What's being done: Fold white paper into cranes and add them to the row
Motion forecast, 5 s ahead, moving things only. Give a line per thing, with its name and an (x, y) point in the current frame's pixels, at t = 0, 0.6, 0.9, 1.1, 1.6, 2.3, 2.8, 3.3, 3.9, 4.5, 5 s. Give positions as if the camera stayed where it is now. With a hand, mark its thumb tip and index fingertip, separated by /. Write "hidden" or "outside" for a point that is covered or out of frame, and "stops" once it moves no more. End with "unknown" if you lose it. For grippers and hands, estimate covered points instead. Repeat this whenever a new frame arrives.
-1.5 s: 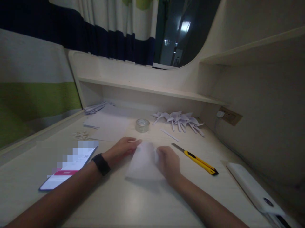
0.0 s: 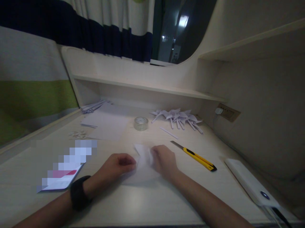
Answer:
left hand: (137, 166)/(136, 167) (141, 158)/(142, 153) (143, 159)/(144, 155) (144, 159)/(144, 155) (143, 159)/(143, 155) (142, 159)/(143, 156) (143, 166)/(145, 158) (140, 163)/(145, 156) stops
right hand: (153, 152)/(151, 153) (153, 155)/(150, 156) (152, 157)/(148, 158) (152, 157)/(148, 158) (152, 157)/(148, 158) (152, 161)/(147, 162) (151, 163)/(147, 163) (154, 160)/(149, 160) stops

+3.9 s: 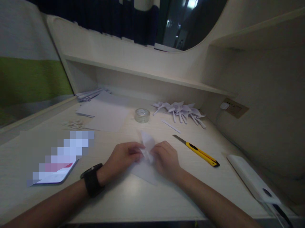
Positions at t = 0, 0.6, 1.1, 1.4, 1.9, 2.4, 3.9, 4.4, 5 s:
partly folded white paper: (147, 156) (147, 157) (147, 157) (147, 157) (146, 155) (147, 155) (146, 147) stops
left hand: (142, 155)/(146, 149) (141, 157)/(145, 151) (142, 156)/(145, 149) (142, 156)/(145, 150) (141, 155)/(145, 150) (143, 152)/(142, 149) (146, 149)/(145, 153) stops

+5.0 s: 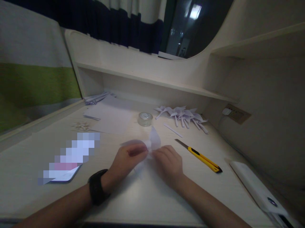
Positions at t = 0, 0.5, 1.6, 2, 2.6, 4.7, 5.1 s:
partly folded white paper: (150, 149) (150, 155) (145, 158) (143, 161) (141, 157) (146, 150) (153, 147)
left hand: (148, 153)/(150, 153) (150, 153)/(148, 154) (141, 174)/(140, 176) (127, 152)/(126, 144) (135, 142)/(133, 148) unknown
right hand: (156, 157)/(152, 155) (158, 154)/(152, 154) (157, 154)/(152, 155) (161, 155)/(154, 154) (152, 161)/(150, 162) (151, 151)/(151, 151) (165, 148)/(161, 146)

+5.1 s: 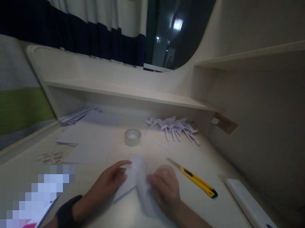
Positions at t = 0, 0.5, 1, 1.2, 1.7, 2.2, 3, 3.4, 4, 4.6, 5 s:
partly folded white paper: (139, 179) (138, 169) (131, 177) (134, 179) (135, 182) (134, 187) (136, 186) (139, 186) (137, 185) (137, 180) (137, 180)
left hand: (128, 174)/(130, 161) (129, 181)/(134, 161) (129, 169)/(129, 160) (130, 168)/(131, 164) (126, 174)/(130, 174) (127, 184)/(132, 183) (129, 183)/(136, 185) (127, 189)/(136, 189) (132, 189)/(129, 187) (131, 189)/(132, 187) (132, 187)/(133, 185)
right hand: (152, 181)/(147, 180) (154, 176)/(149, 174) (150, 183)/(144, 180) (151, 182)/(145, 181) (152, 180)/(145, 181) (150, 181)/(144, 184) (144, 175)/(141, 180) (145, 175)/(143, 180) (145, 178)/(140, 180) (143, 176)/(139, 178) (143, 178)/(139, 181)

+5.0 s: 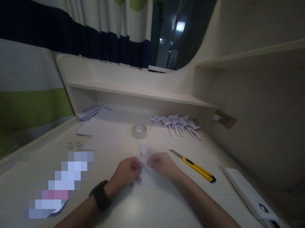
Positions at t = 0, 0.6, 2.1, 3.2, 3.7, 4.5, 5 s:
left hand: (141, 170)/(142, 169) (141, 168)/(141, 167) (140, 166)/(141, 169) (141, 168)/(140, 176) stops

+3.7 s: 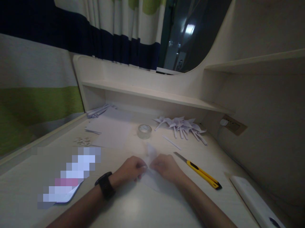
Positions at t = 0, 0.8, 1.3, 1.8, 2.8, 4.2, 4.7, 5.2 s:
left hand: (146, 168)/(144, 176) (146, 168)/(144, 175) (146, 168)/(144, 175) (146, 168)/(144, 175) (143, 168)/(144, 175) (145, 164)/(141, 171) (145, 163)/(144, 171) (148, 159)/(149, 166)
right hand: (153, 166)/(150, 167) (153, 166)/(150, 167) (153, 166)/(151, 167) (153, 166)/(150, 168) (157, 169)/(150, 173) (152, 164)/(153, 166) (153, 165)/(153, 167) (156, 161)/(155, 165)

